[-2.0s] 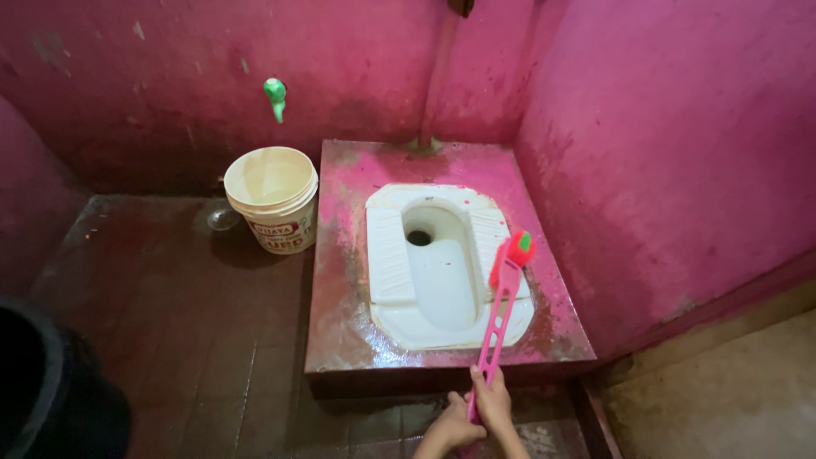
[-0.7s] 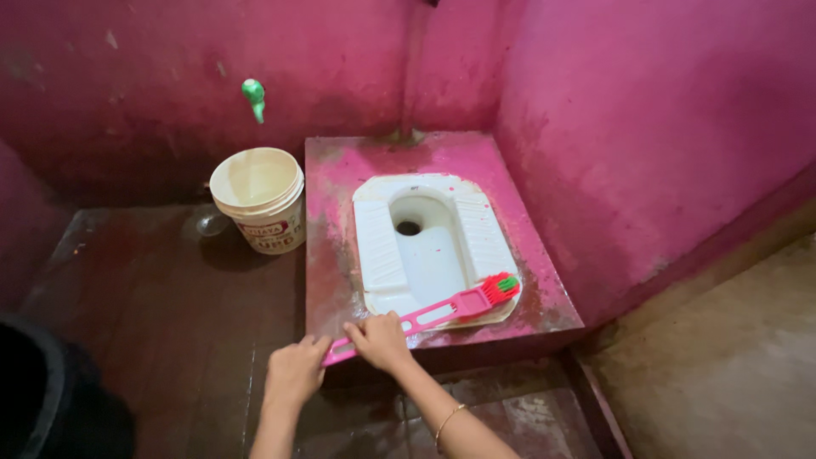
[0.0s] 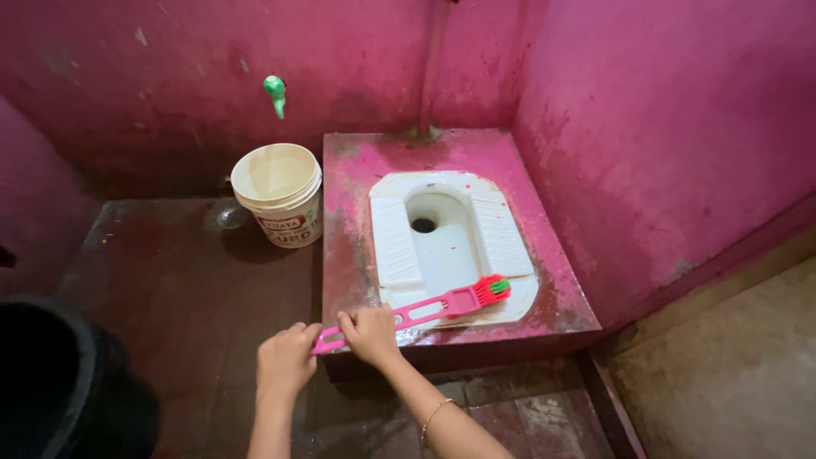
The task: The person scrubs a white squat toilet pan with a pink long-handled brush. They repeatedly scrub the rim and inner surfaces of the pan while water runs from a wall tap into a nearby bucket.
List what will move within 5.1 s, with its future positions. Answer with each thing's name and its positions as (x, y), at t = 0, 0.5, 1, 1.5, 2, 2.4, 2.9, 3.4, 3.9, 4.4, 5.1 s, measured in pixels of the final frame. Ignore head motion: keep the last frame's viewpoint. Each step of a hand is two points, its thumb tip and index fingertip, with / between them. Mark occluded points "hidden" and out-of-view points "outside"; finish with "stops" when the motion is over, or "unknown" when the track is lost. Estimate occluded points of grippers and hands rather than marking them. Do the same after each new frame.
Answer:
pink long-handled toilet brush: (411, 315) (458, 329) (431, 315) (473, 313) (432, 310) (466, 310) (464, 311) (427, 312) (482, 314) (309, 324) (301, 325)
left hand: (308, 348)/(318, 333) (352, 368)/(358, 356) (330, 357)/(342, 337) (380, 359)/(397, 336) (331, 352)/(346, 329) (369, 358)/(386, 333) (369, 366)/(387, 337) (324, 356)/(345, 329) (382, 379)/(404, 343) (189, 357)/(187, 337) (159, 374)/(161, 369)
right hand: (339, 317)/(349, 331) (379, 335)/(396, 349) (359, 321)/(371, 334) (406, 324)/(418, 338) (362, 316)/(371, 331) (399, 318)/(408, 331) (400, 325)/(410, 336) (359, 320)/(367, 332) (413, 334)/(423, 345) (242, 317)/(251, 344) (229, 324)/(236, 346)

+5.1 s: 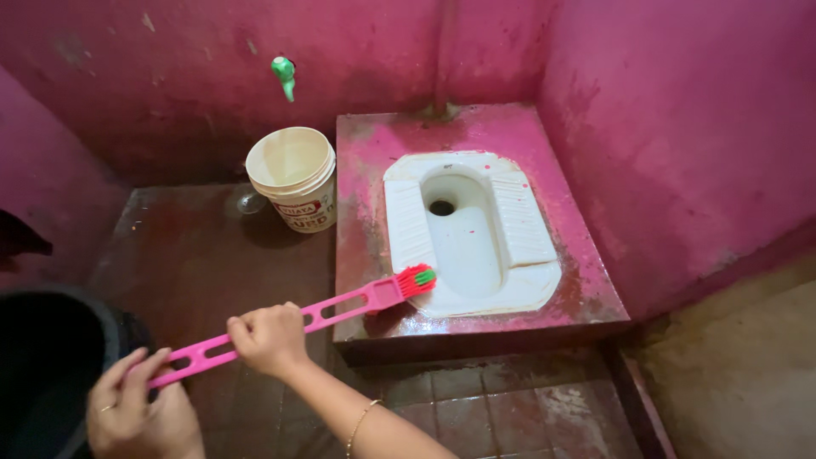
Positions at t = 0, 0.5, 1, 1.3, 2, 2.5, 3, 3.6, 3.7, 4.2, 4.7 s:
pink long-handled toilet brush: (306, 319) (336, 313) (361, 305) (336, 310) (414, 316) (428, 307) (482, 302) (429, 294) (437, 302) (481, 300) (509, 316)
left hand: (165, 369)/(166, 364) (208, 368)/(206, 346) (238, 357)/(236, 337) (206, 374)/(202, 350) (296, 341)/(301, 332) (302, 335)/(320, 313) (373, 343)/(385, 327) (332, 323)/(335, 310) (340, 331)/(343, 316) (379, 330)/(397, 315) (403, 354)/(418, 335)
right hand: (233, 319)/(242, 339) (262, 315)/(271, 333) (291, 309)/(298, 325) (267, 311)/(273, 329) (354, 311)/(364, 326) (359, 303)/(369, 318) (413, 307)/(426, 320) (361, 298)/(371, 314) (368, 301)/(376, 317) (416, 302)/(425, 318) (433, 326)/(448, 333)

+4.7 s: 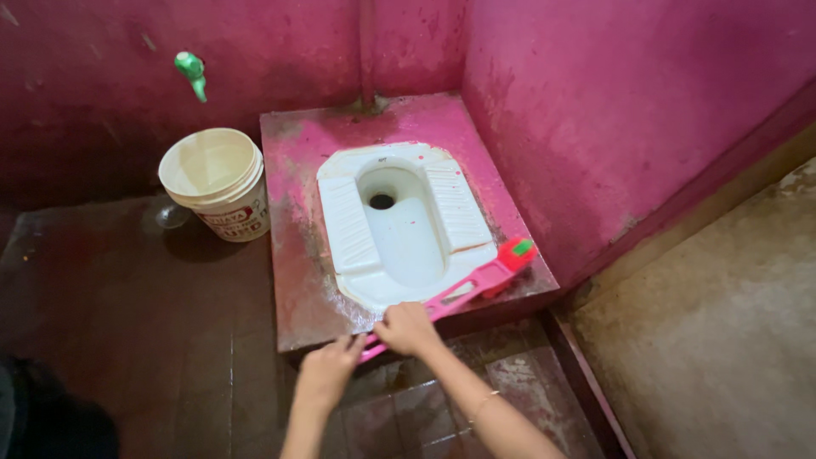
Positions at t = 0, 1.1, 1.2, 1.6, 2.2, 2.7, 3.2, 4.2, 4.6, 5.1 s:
pink long-handled toilet brush: (446, 301) (374, 295) (381, 292) (422, 285) (422, 287) (376, 295) (405, 289) (430, 284) (402, 285) (374, 287)
left hand: (346, 354)/(359, 333) (272, 340)/(268, 335) (273, 340)/(269, 331) (336, 352)/(334, 335) (332, 352)/(331, 333) (268, 343)/(265, 322) (316, 334)/(306, 325) (339, 354)/(349, 321) (303, 341)/(312, 315) (265, 334)/(275, 311)
right hand: (374, 322)/(390, 326) (311, 303)/(330, 316) (315, 302)/(332, 315) (359, 310)/(374, 320) (357, 308)/(369, 320) (306, 305)/(320, 318) (343, 297)/(352, 311) (366, 307)/(377, 318) (336, 298)/(346, 311) (307, 296)/(318, 310)

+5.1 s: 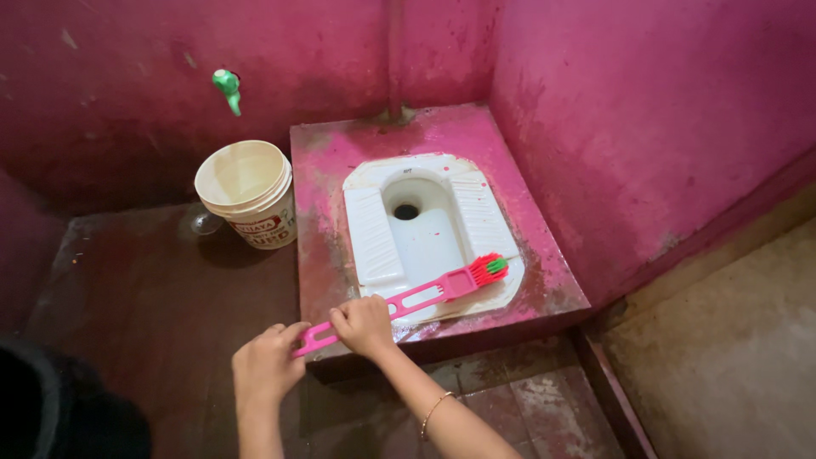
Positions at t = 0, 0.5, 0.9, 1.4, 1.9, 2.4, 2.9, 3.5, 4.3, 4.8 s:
pink long-handled toilet brush: (400, 305) (441, 304) (452, 305) (404, 304) (421, 306) (447, 303) (452, 303) (431, 301) (440, 301) (397, 305)
left hand: (292, 349)/(303, 327) (342, 361)/(355, 330) (352, 361)/(365, 338) (301, 350)/(304, 328) (318, 361)/(331, 330) (347, 360)/(360, 336) (352, 353)/(364, 333) (332, 352)/(341, 328) (339, 351)/(353, 333) (299, 350)/(302, 327)
right hand: (334, 312)/(344, 326) (374, 317)/(381, 332) (384, 323)/(395, 335) (335, 310)/(346, 326) (354, 317)/(365, 330) (379, 320)/(390, 334) (381, 320)/(390, 332) (364, 312)/(374, 326) (374, 315)/(383, 328) (332, 309)/(342, 324)

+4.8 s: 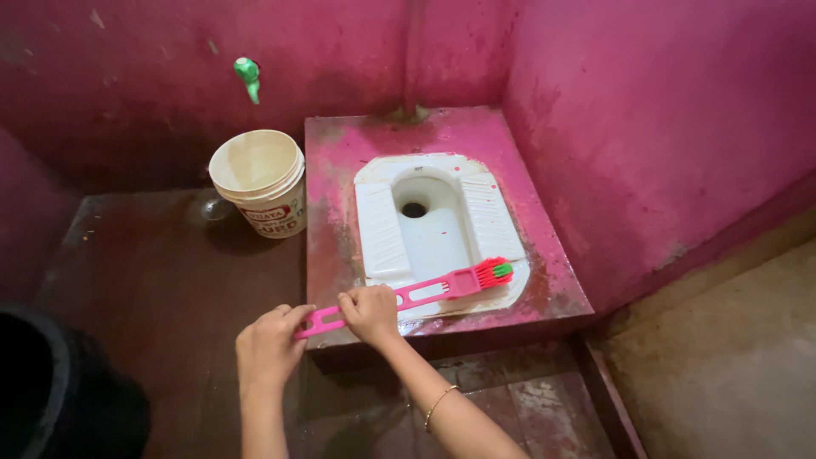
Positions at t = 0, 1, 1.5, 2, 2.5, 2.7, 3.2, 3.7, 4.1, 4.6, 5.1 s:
pink long-handled toilet brush: (405, 297) (456, 299) (419, 299) (439, 297) (456, 298) (474, 291) (434, 293) (465, 295) (432, 303) (419, 299) (465, 299)
left hand: (308, 334)/(312, 312) (353, 345)/(367, 327) (313, 339)/(321, 316) (336, 347)/(345, 314) (388, 344)/(365, 326) (409, 335)/(386, 322) (367, 327)/(345, 318) (398, 342)/(377, 331) (360, 350)/(345, 329) (341, 352)/(335, 326) (391, 351)/(384, 332)
right hand: (341, 297)/(350, 312) (387, 311)/(396, 325) (352, 303)/(362, 318) (370, 304)/(380, 318) (376, 310)/(391, 322) (404, 307)/(416, 315) (380, 294)/(393, 307) (410, 303)/(420, 315) (373, 312)/(384, 323) (368, 309)/(379, 320) (412, 308)/(423, 320)

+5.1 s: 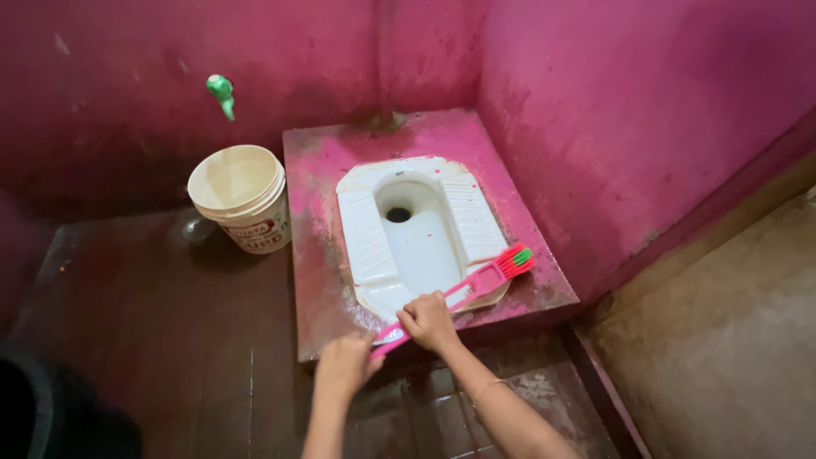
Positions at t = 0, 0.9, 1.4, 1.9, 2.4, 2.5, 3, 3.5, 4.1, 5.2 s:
pink long-handled toilet brush: (450, 301) (450, 285) (466, 265) (494, 265) (461, 244) (464, 251) (361, 240) (366, 275) (396, 300) (372, 255)
left hand: (381, 360)/(374, 341) (399, 362)/(388, 340) (449, 360)/(427, 314) (471, 361)/(474, 328) (485, 346)/(471, 306) (474, 342)/(465, 307) (394, 317)/(376, 292) (411, 345)/(400, 316) (427, 365)/(416, 337) (419, 345)/(406, 323)
right hand: (399, 315)/(411, 326) (404, 319)/(421, 322) (436, 328)/(450, 304) (494, 319)/(496, 305) (460, 285)/(467, 281) (459, 302)/(470, 290) (377, 294)/(388, 265) (398, 360)/(402, 324) (434, 398)/(441, 358) (407, 332)/(413, 296)

